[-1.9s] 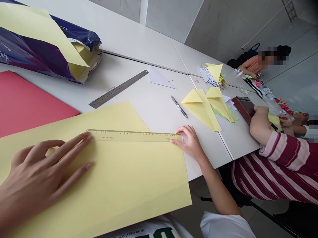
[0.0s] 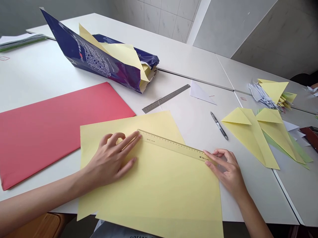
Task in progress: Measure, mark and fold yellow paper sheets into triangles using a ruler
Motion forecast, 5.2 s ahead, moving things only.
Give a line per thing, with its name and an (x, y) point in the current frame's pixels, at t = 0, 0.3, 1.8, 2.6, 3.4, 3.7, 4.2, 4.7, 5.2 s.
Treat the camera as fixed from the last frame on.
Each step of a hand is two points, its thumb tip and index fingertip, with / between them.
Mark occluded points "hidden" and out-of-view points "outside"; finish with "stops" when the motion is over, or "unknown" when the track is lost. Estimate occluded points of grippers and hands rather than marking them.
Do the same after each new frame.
clear plastic ruler: (174, 146) (174, 146) (171, 140) (174, 141) (174, 143) (174, 143) (174, 142) stops
gray and black pen: (220, 126) (220, 126) (220, 126) (220, 126) (220, 126) (218, 120) (233, 119) (212, 136) (210, 135)
right hand: (208, 161)/(205, 152) (209, 161)/(205, 151) (209, 155)/(215, 152) (209, 156)/(214, 152) (210, 155)/(213, 152) (214, 119)/(213, 110) (217, 119)/(210, 116) (188, 131)/(198, 142) (188, 131)/(198, 142)

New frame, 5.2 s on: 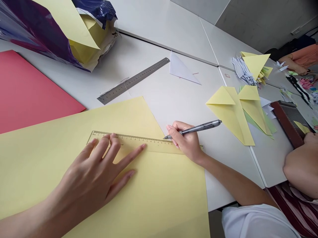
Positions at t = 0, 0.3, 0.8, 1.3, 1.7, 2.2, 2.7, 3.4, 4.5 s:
gray and black pen: (193, 130) (199, 125) (200, 132) (200, 132) (194, 132) (193, 132) (193, 132) (193, 133) (199, 152)
right hand: (167, 128)/(180, 140) (183, 113)/(178, 128) (182, 118)/(172, 130) (181, 119)/(172, 130) (167, 129)/(180, 142) (166, 130)/(178, 142) (166, 131)/(178, 142) (166, 131)/(179, 142) (179, 135)/(173, 141)

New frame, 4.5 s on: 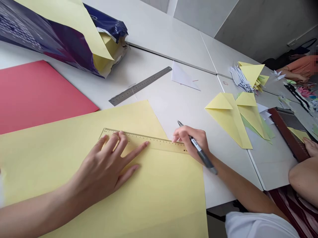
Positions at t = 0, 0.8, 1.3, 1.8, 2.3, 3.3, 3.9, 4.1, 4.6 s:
clear plastic ruler: (152, 143) (145, 148) (160, 164) (171, 171) (161, 129) (149, 160) stops
gray and black pen: (197, 147) (189, 183) (200, 212) (229, 224) (202, 170) (184, 216) (187, 194) (189, 188) (187, 185)
large yellow paper sheet: (114, 184) (107, 162) (126, 153) (137, 153) (153, 158) (96, 186) (102, 185) stops
left hand: (136, 162)/(150, 142) (140, 214)/(151, 188) (127, 190)/(122, 175) (124, 196)/(127, 174) (134, 191)/(137, 170) (81, 178)/(105, 166) (113, 157)/(124, 135) stops
right hand: (179, 133)/(174, 139) (172, 174)/(171, 174) (181, 215)/(188, 204) (211, 213)/(214, 219) (194, 159)/(198, 164) (179, 189)/(167, 177) (180, 186)/(181, 195) (181, 186)/(181, 194) (180, 185)/(180, 192)

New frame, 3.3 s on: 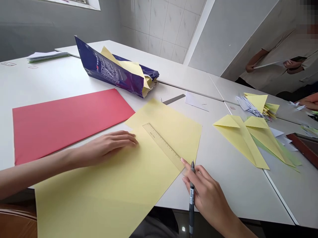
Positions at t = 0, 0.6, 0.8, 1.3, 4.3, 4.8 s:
gray and black pen: (192, 199) (196, 185) (198, 183) (196, 181) (204, 186) (205, 185)
large yellow paper sheet: (125, 165) (142, 145) stops
left hand: (126, 148)/(138, 147) (142, 143)/(152, 129) stops
right hand: (189, 178)/(179, 164) (190, 180)/(190, 185) (191, 182)/(190, 187) (189, 181)/(189, 186) (190, 180)/(196, 176) (190, 180)/(196, 175)

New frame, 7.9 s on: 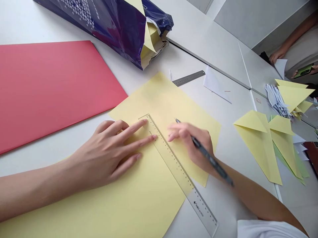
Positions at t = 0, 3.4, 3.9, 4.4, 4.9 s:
clear plastic ruler: (178, 172) (185, 171) (193, 181) (191, 187) (192, 187)
gray and black pen: (204, 153) (214, 177) (216, 182) (216, 188) (240, 180)
right hand: (176, 134)/(168, 133) (197, 202)/(190, 165) (195, 200)/(191, 166) (193, 208)/(189, 170) (223, 162)/(201, 152)

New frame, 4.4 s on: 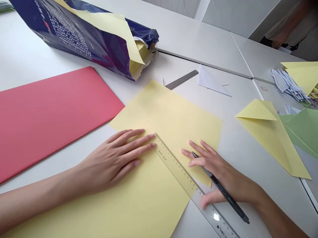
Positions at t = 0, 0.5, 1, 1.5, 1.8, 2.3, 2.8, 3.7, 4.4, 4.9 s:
clear plastic ruler: (191, 187) (191, 186) (188, 185) (188, 182) (188, 182) (188, 181) (188, 181) (192, 191) (191, 181) (194, 198)
gray and black pen: (220, 187) (237, 175) (188, 123) (187, 122) (186, 122) (186, 123) (186, 122) (192, 130) outside outside
left hand: (138, 162)/(156, 145) (139, 162)/(157, 147) (139, 163)/(157, 148) (137, 164)/(156, 148) (137, 163)/(156, 147) (137, 163)/(156, 146) (138, 162)/(156, 146) (138, 162)/(155, 147) (141, 158)/(145, 128) (140, 156)/(146, 128)
right hand: (198, 210)/(190, 170) (218, 158)/(197, 151) (159, 121)/(172, 133) (160, 123)/(172, 133) (159, 123)/(171, 134) (158, 123)/(171, 133) (159, 123)/(171, 134) (171, 113)/(157, 118) outside/(205, 230) outside

